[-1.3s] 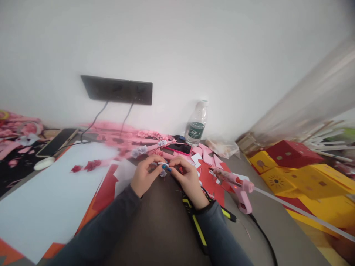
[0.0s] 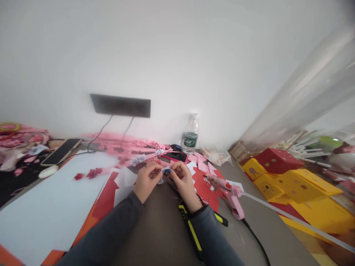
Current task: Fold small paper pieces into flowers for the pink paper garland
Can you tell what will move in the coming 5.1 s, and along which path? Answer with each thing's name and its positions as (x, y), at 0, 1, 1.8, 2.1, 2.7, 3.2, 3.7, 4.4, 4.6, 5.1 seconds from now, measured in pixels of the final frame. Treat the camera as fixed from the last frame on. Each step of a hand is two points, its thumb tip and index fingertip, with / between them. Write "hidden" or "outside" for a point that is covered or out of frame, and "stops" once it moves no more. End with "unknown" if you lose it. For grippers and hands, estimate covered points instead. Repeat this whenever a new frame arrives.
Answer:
right hand: (169, 169)/(173, 170) (167, 170)/(166, 176) (166, 172)/(165, 176) (166, 173)/(165, 177) (167, 172)/(165, 175) (167, 173)/(165, 176) (164, 173)/(165, 176) (166, 171)/(167, 173) stops

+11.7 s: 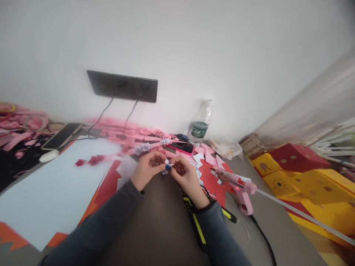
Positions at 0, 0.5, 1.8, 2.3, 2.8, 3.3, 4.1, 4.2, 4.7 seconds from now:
small lavender paper flower: (168, 164) (167, 165) (169, 162) (169, 164) (168, 165) (168, 165) (169, 164) (169, 165) (171, 171)
left hand: (169, 165)/(165, 160) (170, 164)/(166, 161) (170, 165)/(169, 159) (169, 161)/(170, 165) (170, 163)/(169, 170) (170, 162)/(167, 168) (172, 163)/(170, 164) (172, 165)/(171, 164) (173, 170)/(174, 167)

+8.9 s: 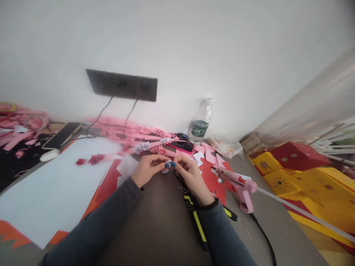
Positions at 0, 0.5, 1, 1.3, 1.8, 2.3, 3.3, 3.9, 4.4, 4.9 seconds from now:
pale lavender paper square: (122, 182) (122, 182) (122, 182) (122, 182) (122, 182) (122, 182) (122, 182) (122, 182) (121, 193) (127, 187)
left hand: (170, 164)/(171, 161) (172, 167)/(171, 163) (167, 156)/(170, 161) (171, 163)/(170, 160) (155, 148)/(156, 148) (163, 162)/(166, 159) (151, 156)/(154, 146) (148, 135)/(150, 140) (119, 184)/(126, 165) (121, 183)/(128, 179)
right hand: (172, 162)/(173, 166) (174, 162)/(177, 162) (174, 159)/(175, 162) (173, 160)/(172, 161) (187, 154)/(186, 157) (187, 153)/(185, 157) (187, 154)/(182, 157) (136, 232)/(122, 211) (128, 233)/(121, 214) (147, 217)/(135, 203)

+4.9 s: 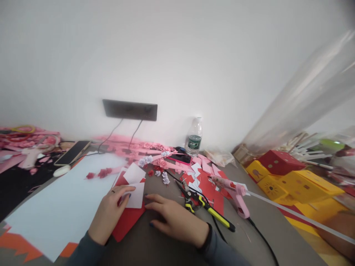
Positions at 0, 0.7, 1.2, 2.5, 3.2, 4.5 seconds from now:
pale lavender paper square: (134, 196) (157, 185) (131, 177) (142, 190) (141, 207) hidden
left hand: (129, 193)/(135, 189) (154, 181)/(154, 182) (129, 174)/(128, 172) (136, 190)/(140, 194) (137, 197)/(136, 185) unknown
right hand: (153, 225)/(142, 211) (156, 199)/(155, 171) (161, 190)/(151, 188) (151, 208)/(146, 208) (152, 205)/(148, 207) (150, 218)/(143, 216)

